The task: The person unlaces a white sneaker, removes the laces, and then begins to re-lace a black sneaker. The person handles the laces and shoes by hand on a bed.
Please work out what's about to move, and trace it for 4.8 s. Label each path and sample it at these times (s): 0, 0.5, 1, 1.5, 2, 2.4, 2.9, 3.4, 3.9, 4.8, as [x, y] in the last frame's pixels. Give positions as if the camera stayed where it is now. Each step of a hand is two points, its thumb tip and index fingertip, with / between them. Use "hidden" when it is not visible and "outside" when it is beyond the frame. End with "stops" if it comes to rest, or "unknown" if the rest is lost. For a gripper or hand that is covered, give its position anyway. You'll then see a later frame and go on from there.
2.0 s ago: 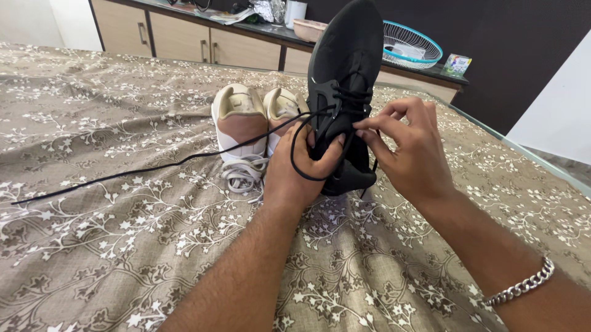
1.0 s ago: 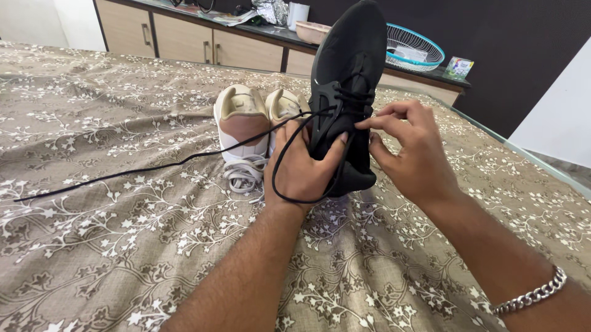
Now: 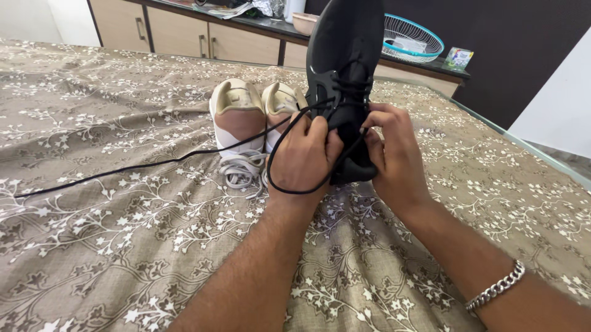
left hand: [335, 131]/[322, 129] [343, 138]/[313, 136] [337, 133]/[312, 126] [342, 136]/[317, 133] [352, 139]/[330, 118] [336, 124]/[339, 114] [303, 115]/[306, 106] [341, 133]/[306, 120] [341, 141]/[310, 147] [327, 135]/[307, 112]
right hand: [370, 131]/[368, 121] [362, 122]/[364, 112] [340, 131]/[339, 120] [361, 121]/[360, 108] [383, 114]/[379, 109] [368, 120]/[371, 108] [364, 123]/[375, 108] [354, 109]/[357, 99] [356, 107]/[359, 105] [358, 110]/[359, 104]

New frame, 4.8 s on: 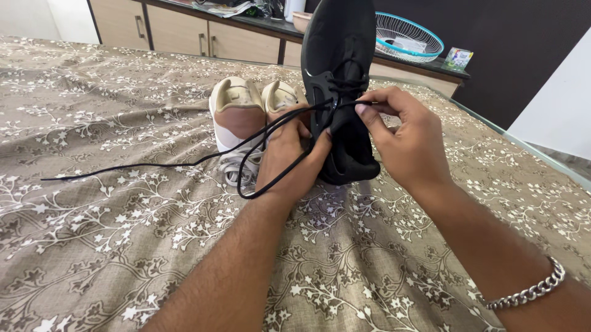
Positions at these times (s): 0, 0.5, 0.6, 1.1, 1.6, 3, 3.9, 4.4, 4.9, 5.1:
left hand: [328, 134]/[309, 112] [326, 128]/[315, 109] [325, 128]/[315, 112] [324, 132]/[317, 120] [329, 132]/[319, 119] [327, 130]/[320, 119] [327, 130]/[320, 117] stops
right hand: [360, 109]/[360, 104] [372, 111]/[370, 105] [363, 117]/[366, 104] [350, 119]/[360, 105] [384, 93]/[381, 104] [391, 97]/[385, 102] [392, 95]/[384, 98] [351, 119]/[355, 107] [384, 101]/[381, 102] [358, 114]/[364, 102]

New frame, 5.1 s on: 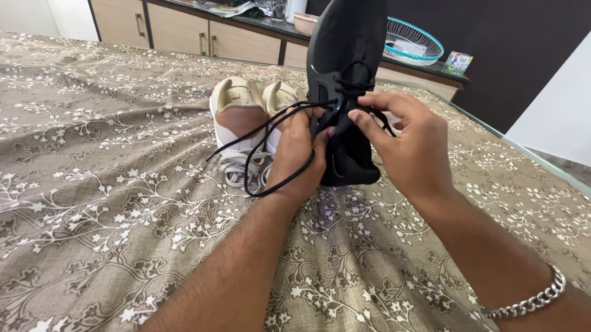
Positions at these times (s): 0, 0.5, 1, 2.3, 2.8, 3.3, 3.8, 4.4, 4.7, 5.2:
right hand: [359, 116]/[365, 104] [393, 102]/[382, 109] [355, 118]/[359, 106] [384, 105]/[370, 111] [356, 116]/[363, 100] [366, 121]/[368, 115] [369, 113]/[373, 103] [382, 106]/[375, 102] [369, 110]/[372, 94] [377, 114]/[375, 119]

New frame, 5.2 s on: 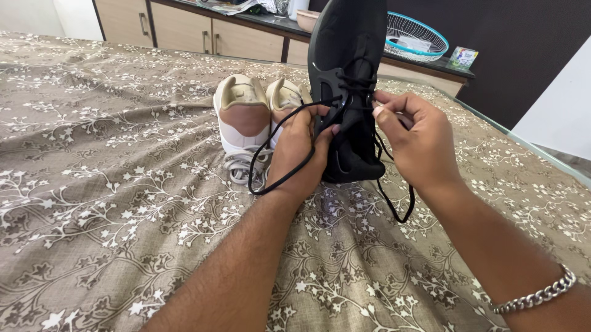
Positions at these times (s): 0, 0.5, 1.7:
black shoelace: [345, 105] [346, 107] [357, 97]
right hand: [379, 110]/[377, 116] [387, 105]/[382, 114] [443, 106]/[423, 108]

